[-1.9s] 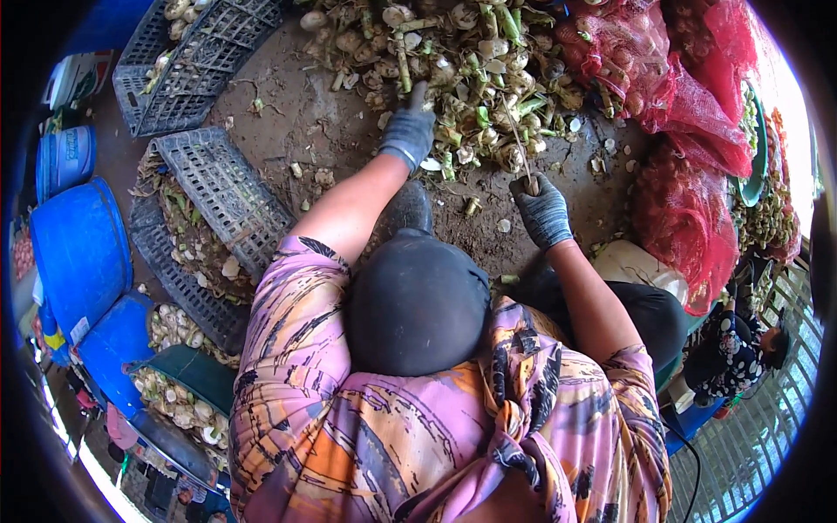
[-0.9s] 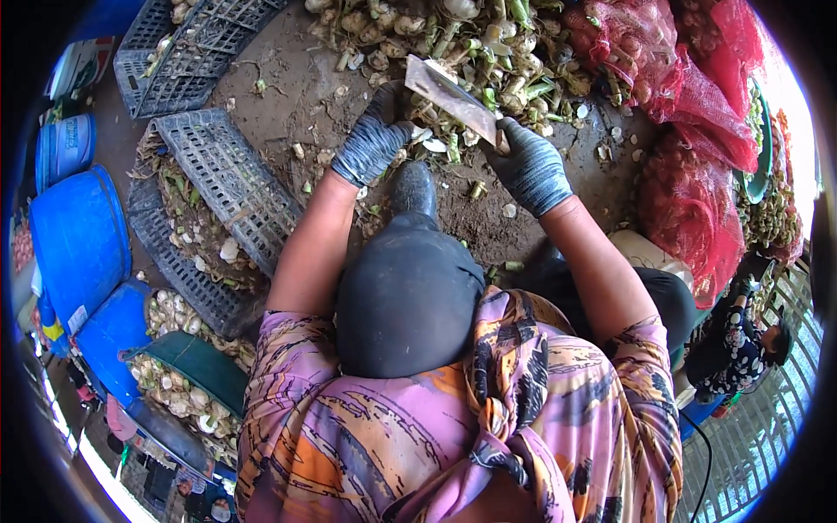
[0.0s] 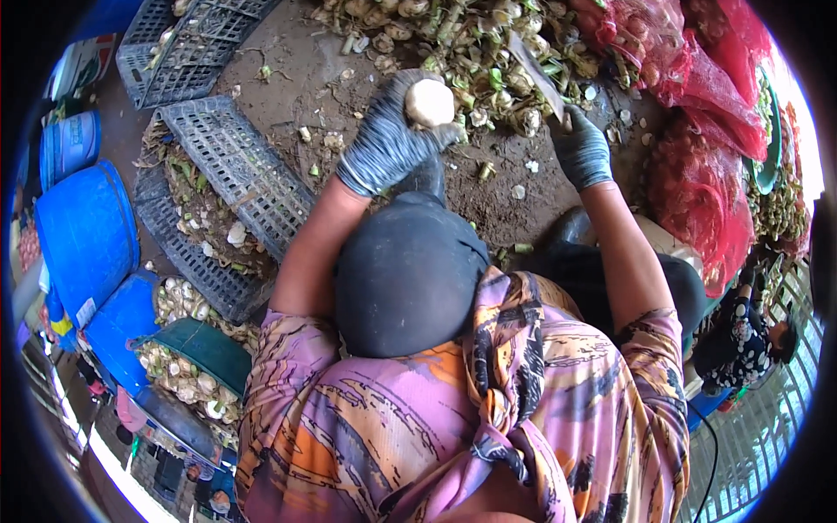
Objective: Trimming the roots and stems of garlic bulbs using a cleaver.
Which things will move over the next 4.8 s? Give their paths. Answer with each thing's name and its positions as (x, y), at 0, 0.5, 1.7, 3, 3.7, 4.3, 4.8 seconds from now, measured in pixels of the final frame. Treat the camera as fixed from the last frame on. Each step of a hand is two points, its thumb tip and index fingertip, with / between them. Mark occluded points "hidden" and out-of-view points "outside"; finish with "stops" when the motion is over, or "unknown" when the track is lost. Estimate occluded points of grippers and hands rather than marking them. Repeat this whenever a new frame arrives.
steel cleaver: (536, 75) (452, 109) (494, 99) (490, 54) (436, 145) (417, 148) (425, 139)
garlic bulb with stem: (429, 103) (386, 102) hidden hidden hidden hidden hidden
large garlic bulb: hidden hidden (390, 61) (446, 94) (446, 111) stops
left hand: (461, 141)/(438, 87) (405, 110)/(395, 93) (391, 81)/(389, 49) (473, 140)/(453, 74) (460, 140)/(453, 97) (454, 136)/(442, 95) (461, 139)/(446, 101)
right hand: (552, 125)/(557, 118) (476, 166)/(484, 153) (505, 157)/(514, 148) (483, 124)/(484, 130) (502, 151)/(505, 141) (489, 165)/(489, 153) (492, 165)/(494, 154)

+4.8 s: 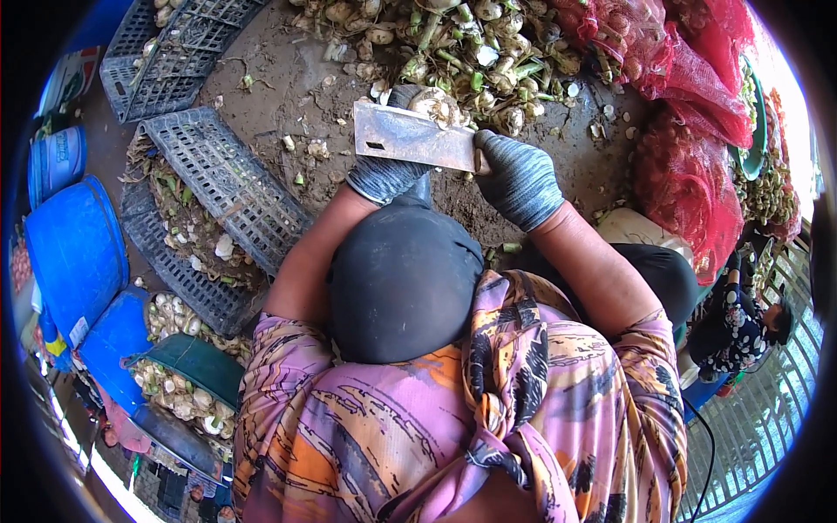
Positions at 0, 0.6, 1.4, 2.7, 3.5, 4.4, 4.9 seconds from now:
steel cleaver: (415, 137) (417, 149) (406, 148) (508, 99) (403, 118) (481, 91) (471, 91)
garlic bulb with stem: hidden hidden hidden hidden (410, 75) (401, 88) (371, 112)
left hand: (451, 137)/(435, 99) (453, 146)/(440, 106) (445, 141)/(426, 93) outside (429, 108)/(416, 61) (443, 120)/(411, 58) (354, 85)/(403, 87)
right hand: (483, 162)/(485, 151) (479, 152)/(481, 141) (478, 161)/(479, 149) (523, 144)/(532, 134) (485, 145)/(487, 129) (518, 139)/(523, 126) (485, 145)/(492, 139)

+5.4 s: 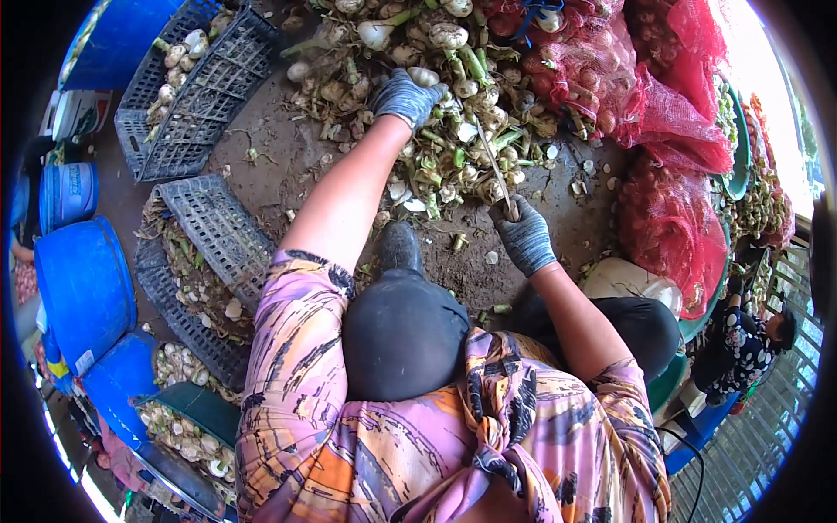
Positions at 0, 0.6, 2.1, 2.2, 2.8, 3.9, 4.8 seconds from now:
steel cleaver: (493, 162) (410, 175) (479, 154) (487, 158) (474, 130) (524, 155) (457, 145)
white garlic bulb: (422, 78) (429, 145) hidden hidden hidden hidden hidden
garlic bulb with stem: hidden hidden (433, 182) (433, 187) (427, 172) (209, 97) hidden
left hand: (447, 93)/(427, 84) (455, 182)/(436, 119) (452, 201)/(451, 174) (455, 200)/(452, 171) (448, 206)/(448, 162) (186, 124)/(231, 80) (429, 152)/(424, 134)
right hand: (498, 214)/(507, 211) (483, 206)/(484, 189) (491, 211)/(501, 198) (495, 210)/(504, 199) (464, 194)/(468, 192) (540, 200)/(550, 195) (492, 194)/(500, 185)

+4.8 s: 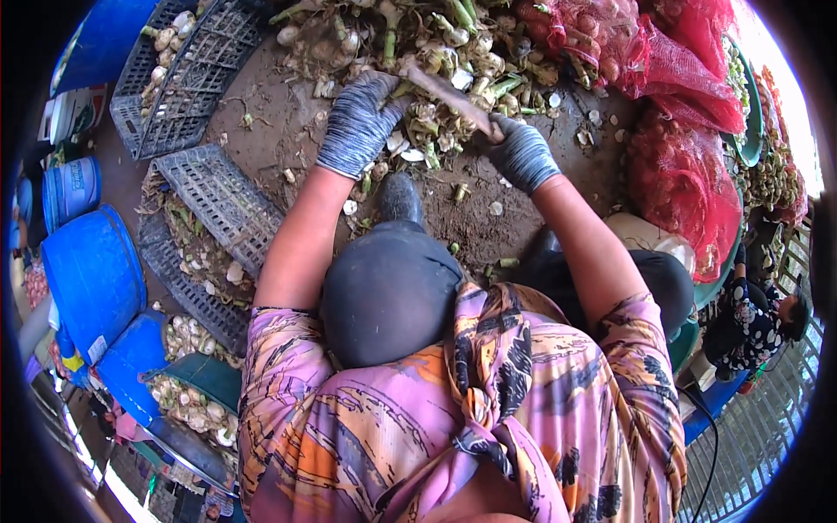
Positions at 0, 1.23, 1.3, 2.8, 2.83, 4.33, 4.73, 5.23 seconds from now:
steel cleaver: (447, 95) (399, 177) (402, 181) (497, 77) (517, 98) (514, 89) (425, 145) (431, 135)
garlic bulb with stem: (390, 94) (427, 125) (428, 129) hidden hidden hidden hidden hidden
garlic bulb with long stem: hidden hidden hidden (397, 34) (416, 41) (411, 129) (363, 112) (393, 141)
left hand: (416, 103)/(410, 86) (419, 158)/(425, 135) (425, 158)/(433, 134) (401, 72)/(393, 67) (407, 86)/(400, 76) (449, 157)/(417, 103) (400, 138)/(392, 108) (420, 138)/(422, 148)
right hand: (487, 143)/(495, 134) (483, 180)/(482, 166) (483, 179)/(482, 166) (507, 134)/(514, 126) (507, 130)/(513, 122) (535, 140)/(541, 133) (469, 185)/(473, 162) (467, 180)/(474, 160)

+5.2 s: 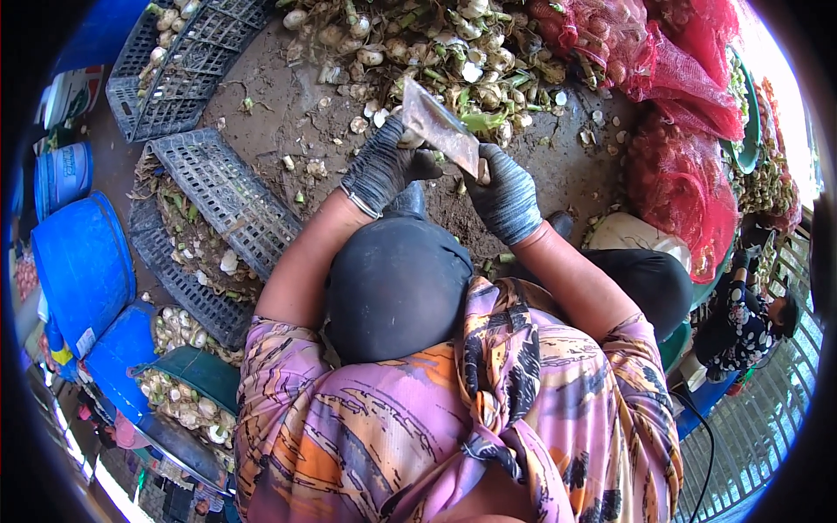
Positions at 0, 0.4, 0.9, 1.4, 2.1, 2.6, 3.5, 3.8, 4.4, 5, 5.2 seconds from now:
steel cleaver: (439, 127) (513, 135) (497, 112) (431, 107) (488, 63) (492, 105) (521, 93) (417, 148) (512, 109) (460, 114) (453, 112)
garlic bulb with long stem: (408, 128) (323, 63) hidden hidden hidden hidden hidden hidden hidden hidden hidden
large white garlic bulb: outside outside outside (399, 112) (430, 129) (436, 106) (427, 117) (423, 108) hidden hidden hidden
garlic bulb with stem: hidden hidden hidden hidden hidden hidden hidden hidden hidden (398, 111) (428, 145)
left hand: (430, 128)/(431, 139) (297, 44)/(350, 49) outside (408, 82)/(418, 76) (453, 161)/(447, 102) (465, 149)/(447, 81) (467, 167)/(435, 88) (446, 151)/(424, 102) outside (388, 87)/(383, 80) (432, 118)/(401, 100)
right hand: (474, 174)/(482, 154) (511, 171)/(519, 172) (503, 160)/(512, 152) (481, 154)/(489, 134) (476, 119)/(484, 117) (488, 142)/(492, 135) (548, 142)/(553, 136) (494, 170)/(494, 157) (533, 149)/(544, 144) (491, 155)/(504, 144) (485, 155)/(499, 146)

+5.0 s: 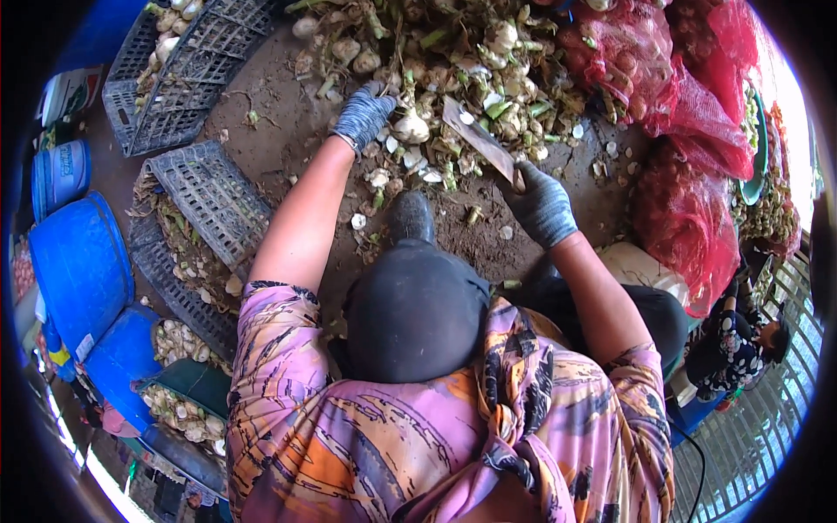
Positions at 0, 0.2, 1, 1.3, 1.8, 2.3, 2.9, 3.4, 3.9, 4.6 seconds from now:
steel cleaver: (477, 139) (470, 136) (489, 143) (497, 98) (485, 125) (448, 173) (521, 126) (510, 150) (496, 136) (433, 149)
garlic bulb with stem: (411, 127) (440, 164) (444, 168) (452, 166) (461, 146) (459, 149) (172, 10) hidden hidden hidden
garlic bulb with stem: hidden hidden hidden hidden hidden hidden hidden hidden (403, 111) (369, 124)
left hand: (402, 101)/(397, 93) (446, 137)/(414, 114) (464, 176)/(457, 159) (485, 190)/(473, 138) (492, 184)/(475, 124) (474, 188)/(467, 140) (198, 7)/outside outside (408, 123)/(380, 73) (402, 147)/(371, 106)
right hand: (506, 184)/(519, 172) (500, 185)/(514, 174) (520, 193)/(529, 184) (490, 157)/(501, 153) (518, 187)/(527, 179) (511, 198)/(515, 189) (540, 169)/(553, 164) (535, 187)/(544, 177) (523, 181)/(529, 165) (482, 191)/(488, 168)

